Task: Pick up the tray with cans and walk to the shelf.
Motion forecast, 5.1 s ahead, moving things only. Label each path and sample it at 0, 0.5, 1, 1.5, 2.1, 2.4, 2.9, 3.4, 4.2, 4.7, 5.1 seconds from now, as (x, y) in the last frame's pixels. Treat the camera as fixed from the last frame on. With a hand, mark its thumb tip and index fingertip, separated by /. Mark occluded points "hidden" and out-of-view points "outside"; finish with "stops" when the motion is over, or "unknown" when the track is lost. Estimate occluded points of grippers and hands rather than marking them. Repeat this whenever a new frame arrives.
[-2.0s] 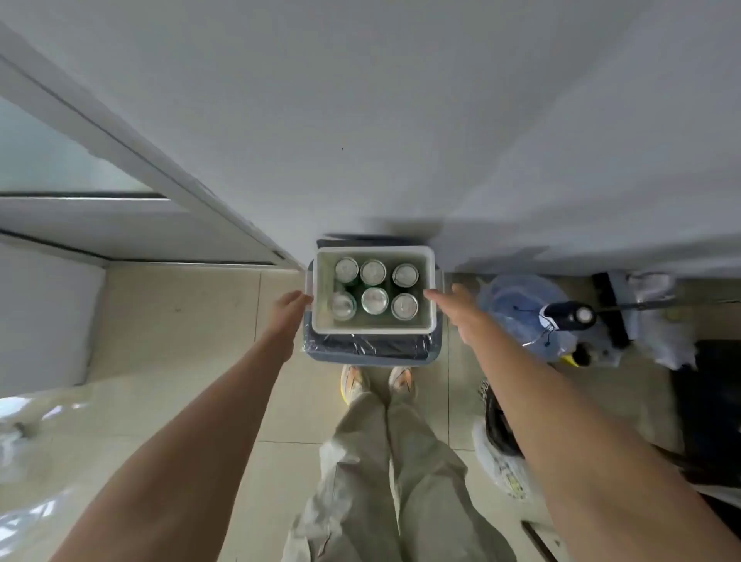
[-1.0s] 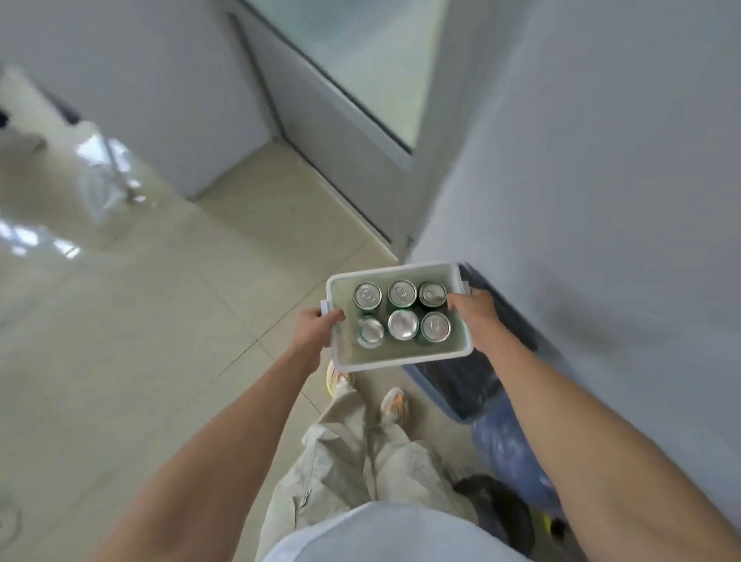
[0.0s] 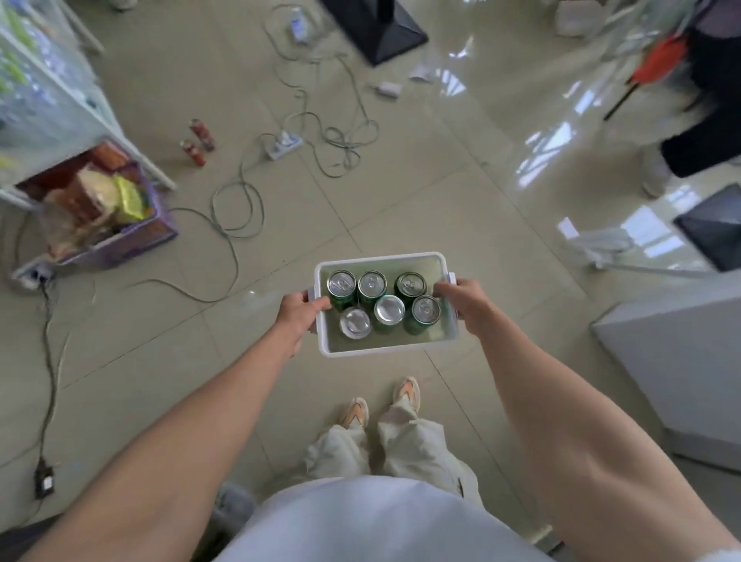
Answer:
white plastic tray: (384, 305) (354, 225) (336, 144) (323, 58) outside outside outside outside outside (187, 64) (216, 104)
green can: (342, 289) (311, 218) (298, 135) (288, 44) outside outside outside outside outside (199, 58) (228, 97)
green can: (372, 287) (337, 216) (323, 140) (312, 57) outside outside outside outside outside (202, 84) (229, 118)
green can: (410, 287) (372, 205) (352, 126) (338, 40) outside outside outside outside outside (173, 76) (208, 116)
green can: (355, 323) (328, 256) (315, 173) (301, 83) outside outside outside outside outside (196, 57) (223, 96)
green can: (389, 312) (358, 232) (341, 149) (325, 60) outside outside outside outside outside (178, 60) (209, 101)
green can: (424, 314) (389, 224) (368, 140) (350, 50) outside outside outside outside outside (160, 54) (196, 98)
left hand: (329, 305)/(330, 301) (305, 230)/(303, 230) (291, 139)/(290, 143) (281, 42)/(282, 50) outside outside outside outside outside (201, 46)/(203, 41) (227, 83)/(230, 82)
right hand: (434, 293)/(434, 294) (395, 206)/(396, 207) (372, 124)/(374, 130) (357, 34)/(358, 38) outside outside outside outside outside (156, 63)/(154, 64) (192, 104)/(190, 106)

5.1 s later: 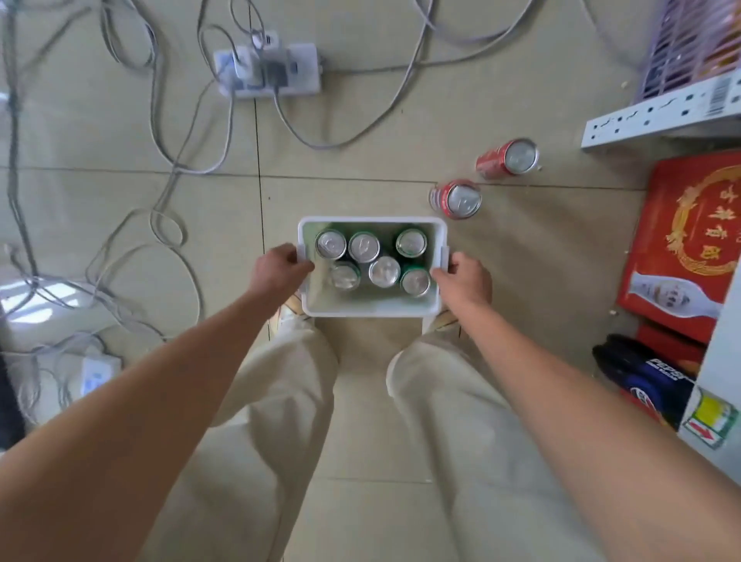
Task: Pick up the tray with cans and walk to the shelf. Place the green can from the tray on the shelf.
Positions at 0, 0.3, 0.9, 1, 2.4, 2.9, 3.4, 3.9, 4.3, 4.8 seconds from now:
green can: (411, 242) (410, 250) (410, 250) (410, 250) (410, 250) (410, 250) (407, 249) (408, 249) (545, 321) hidden
green can: (344, 276) (349, 283) (349, 283) (349, 283) (349, 283) (348, 281) (347, 279) (350, 275) (347, 257) hidden
left hand: (310, 268)/(300, 274) (329, 273)/(325, 247) (332, 261)/(333, 240) (329, 259)/(328, 237) unknown
right hand: (434, 272)/(441, 274) (422, 300)/(424, 289) (398, 297)/(419, 263) (400, 298)/(423, 267) unknown

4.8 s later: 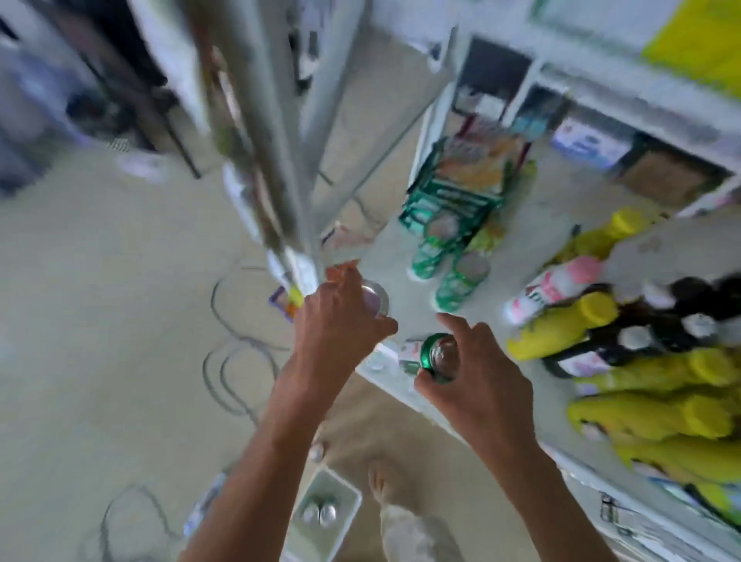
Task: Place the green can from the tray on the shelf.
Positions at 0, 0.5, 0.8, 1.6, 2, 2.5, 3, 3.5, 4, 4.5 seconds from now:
green can: (310, 512) hidden hidden (311, 507) (318, 506) (309, 495) (371, 466) (493, 381) (516, 361) hidden
green can: (430, 356) (471, 337) (477, 334) stops
green can: (370, 301) (409, 278) (411, 272) stops
green can: (328, 515) (328, 515) (327, 515) (324, 515) (327, 515) (289, 527) (316, 395) (428, 296) (434, 298) hidden
left hand: (387, 320)/(358, 275) (424, 294)/(393, 259) (331, 376)/(320, 363) (327, 503)/(311, 521) (326, 507)/(324, 524) (300, 524)/(278, 523) (331, 415)/(312, 383) (439, 315)/(417, 287) (441, 324)/(410, 290) (315, 463)/(297, 463)
right hand: (421, 375)/(439, 317) (459, 345)/(480, 321) (413, 437)/(426, 417) (301, 522)/(294, 516) (311, 523)/(299, 507) (299, 519)/(298, 494) (343, 493)/(371, 471) (475, 378)/(509, 377) (490, 373)/(536, 345) (320, 455)/(314, 432)

